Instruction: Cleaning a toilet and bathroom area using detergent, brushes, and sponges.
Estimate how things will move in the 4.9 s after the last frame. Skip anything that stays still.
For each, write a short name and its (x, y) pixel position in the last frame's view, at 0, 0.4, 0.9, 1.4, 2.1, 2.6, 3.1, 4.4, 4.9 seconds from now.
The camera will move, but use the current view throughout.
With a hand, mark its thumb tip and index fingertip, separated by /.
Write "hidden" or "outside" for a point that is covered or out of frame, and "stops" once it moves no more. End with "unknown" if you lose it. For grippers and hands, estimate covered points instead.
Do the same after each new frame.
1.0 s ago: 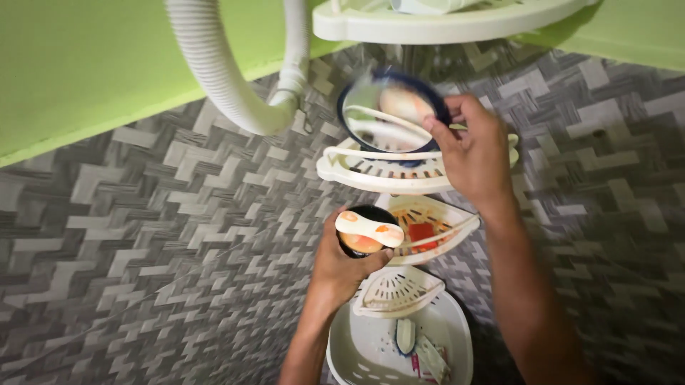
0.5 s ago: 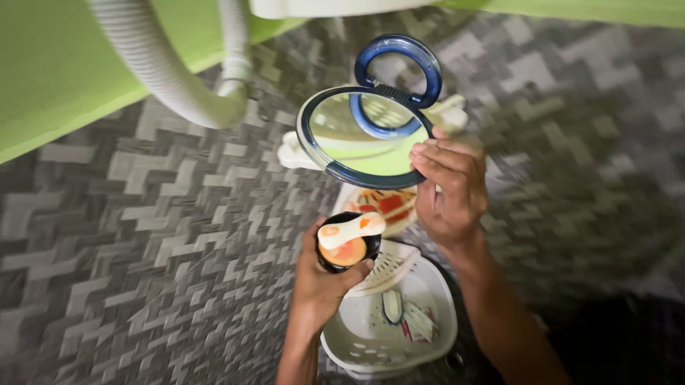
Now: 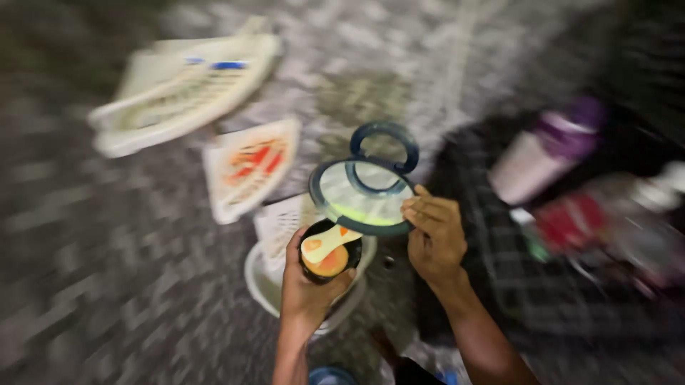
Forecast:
round blue-framed mirror with ring stand: (364, 194) (502, 275) outside (670, 269) outside stops
black tub with orange and white soap: (330, 251) (444, 299) (649, 358) outside (534, 335) (310, 314) (230, 233) (140, 2) (197, 94)
left hand: (354, 273)/(316, 227) (459, 333)/(431, 268) outside/(636, 320) outside (565, 372)/(512, 304) (345, 337)/(281, 289) (268, 247)/(191, 221) (191, 20)/outside (239, 103)/(151, 69)
right hand: (419, 213)/(410, 210) (572, 330)/(581, 329) outside outside (596, 323)/(604, 306) (359, 267)/(357, 243) (220, 79)/(212, 57) outside outside

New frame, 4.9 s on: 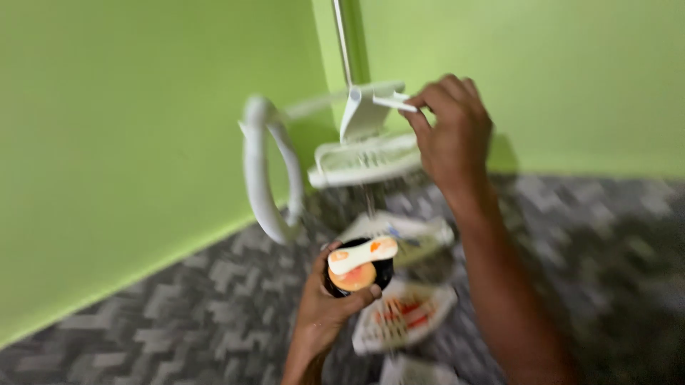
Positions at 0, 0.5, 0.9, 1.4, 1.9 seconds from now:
black tub with orange and white soap: (359, 267) outside outside hidden hidden
white plastic holder: (369, 110) outside outside hidden hidden
left hand: (376, 285)/(345, 244) outside outside unknown
right hand: (404, 110)/(415, 105) outside unknown

